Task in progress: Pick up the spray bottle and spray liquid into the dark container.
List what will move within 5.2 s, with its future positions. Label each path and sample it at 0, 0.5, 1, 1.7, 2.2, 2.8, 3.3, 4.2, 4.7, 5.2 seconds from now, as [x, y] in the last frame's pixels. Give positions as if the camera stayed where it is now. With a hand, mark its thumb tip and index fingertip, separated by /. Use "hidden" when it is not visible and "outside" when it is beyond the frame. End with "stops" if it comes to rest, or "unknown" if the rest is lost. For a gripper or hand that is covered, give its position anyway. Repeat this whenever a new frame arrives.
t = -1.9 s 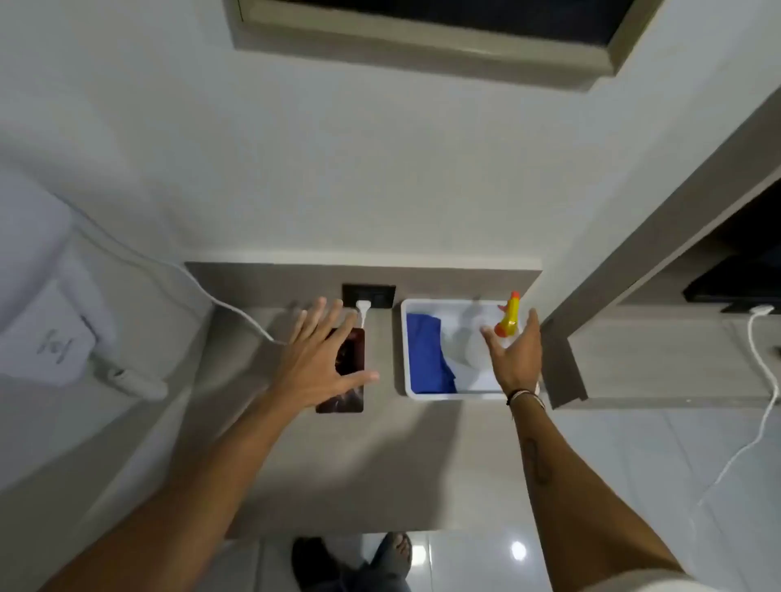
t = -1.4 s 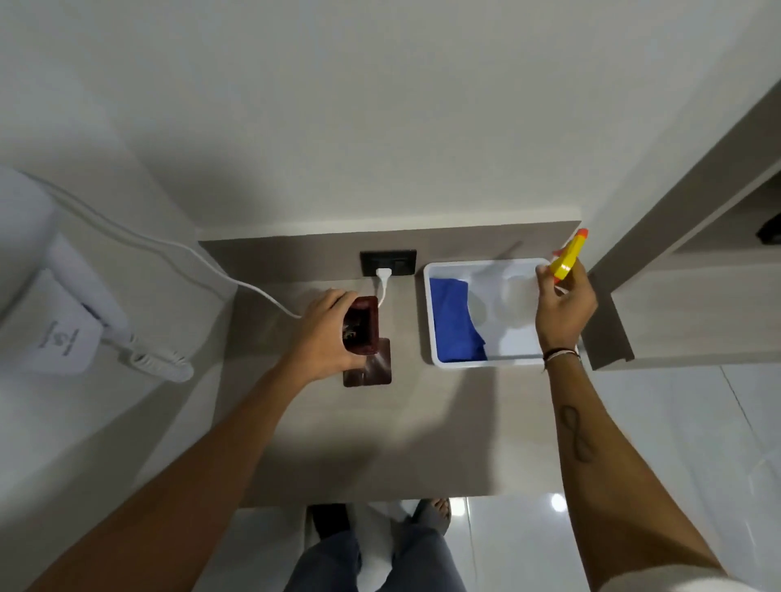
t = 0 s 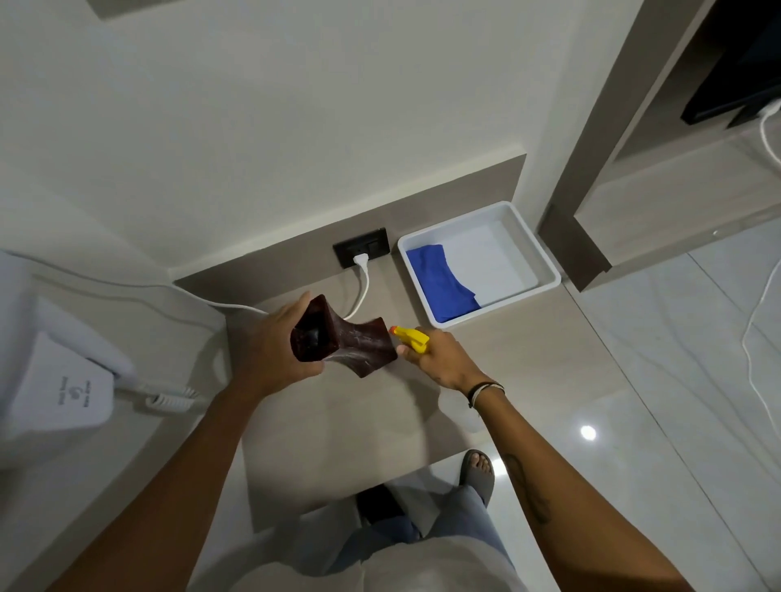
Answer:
spray bottle with yellow nozzle: [419, 345] [430, 343] [430, 345] [390, 340] [424, 338] [426, 362] [399, 349] [427, 373] [405, 358] [510, 279]
dark red vase-shaped container: [343, 338] [358, 324] [361, 333] [340, 332] [348, 342] [358, 347] [346, 345] [371, 351] [354, 339] [367, 328]
left hand: [327, 364]/[310, 294] [368, 324]/[342, 282] [359, 356]/[344, 291] [329, 364]/[308, 302] [353, 357]/[321, 312] [353, 364]/[343, 300] [337, 364]/[316, 297] [360, 370]/[365, 305] [343, 359]/[328, 293] [378, 346]/[344, 292]
right hand: [397, 344]/[404, 345] [406, 337]/[411, 335] [408, 339]/[409, 332] [369, 341]/[377, 338] [401, 333]/[410, 336] [406, 360]/[414, 359] [377, 350]/[388, 352] [410, 374]/[424, 381] [387, 358]/[400, 363] [485, 265]/[494, 265]

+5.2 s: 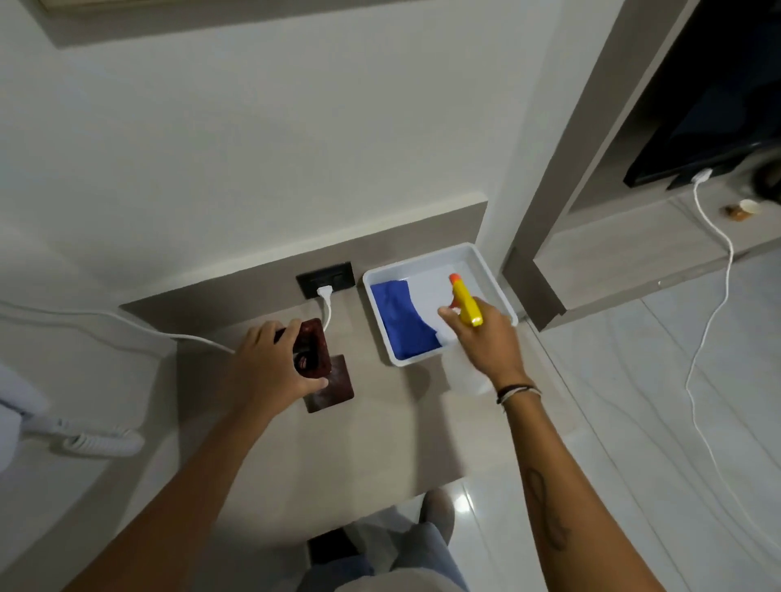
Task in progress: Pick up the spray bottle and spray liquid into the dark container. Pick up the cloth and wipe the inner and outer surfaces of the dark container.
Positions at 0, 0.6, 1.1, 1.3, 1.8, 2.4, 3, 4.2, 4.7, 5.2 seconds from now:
spray bottle with yellow nozzle: [467, 320] [464, 290] stops
dark red vase-shaped container: [321, 365] [328, 354] [321, 355] [303, 361] [275, 374] [273, 374] [287, 372] [290, 377] [289, 376] [290, 389]
blue cloth: [402, 321] [402, 321] [402, 321] [397, 302] [326, 359] [290, 362] [361, 396] [331, 361] [365, 402] [354, 401]
left hand: [332, 384]/[300, 326] [342, 374]/[309, 316] [325, 380]/[302, 320] [298, 389]/[276, 330] [264, 410]/[248, 351] [263, 413]/[244, 354] [268, 394]/[244, 343] [273, 416]/[257, 355] [277, 393]/[257, 364] [282, 427]/[248, 341]
right hand: [441, 307]/[451, 307] [451, 276]/[474, 255] [391, 324]/[390, 291] [403, 305]/[398, 291] [332, 395]/[320, 351] [305, 407]/[287, 356] [371, 388]/[365, 355] [328, 407]/[318, 352] [378, 395]/[379, 362] [365, 388]/[362, 358]

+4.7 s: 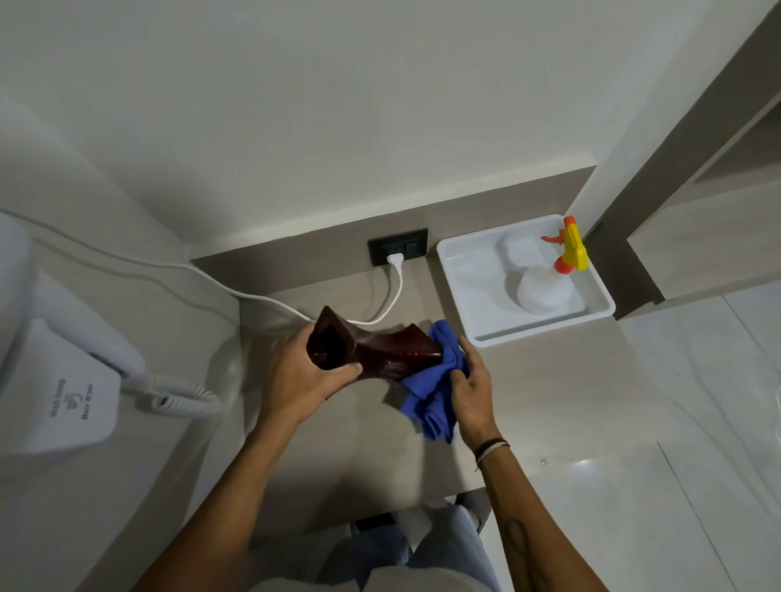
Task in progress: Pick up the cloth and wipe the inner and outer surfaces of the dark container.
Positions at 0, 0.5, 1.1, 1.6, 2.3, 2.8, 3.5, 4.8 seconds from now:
dark red vase-shaped container: [372, 350] [373, 365] [369, 358] [365, 356] [377, 365] [388, 366] [393, 361] [406, 340]
blue cloth: [433, 382] [423, 380] [395, 350] [380, 343] [424, 400] [343, 347] [350, 343] [476, 272]
left hand: [362, 368]/[337, 334] [363, 405]/[330, 309] [358, 386]/[335, 318] [358, 386]/[335, 320] [371, 397]/[318, 310] [346, 395]/[328, 334] [352, 396]/[328, 331] [430, 345]/[386, 294]
right hand: [457, 378]/[457, 342] [442, 369]/[439, 336] [405, 403]/[401, 344] [384, 393]/[385, 338] [443, 382]/[428, 353] [363, 415]/[352, 351] [357, 406]/[351, 345] [470, 307]/[470, 273]

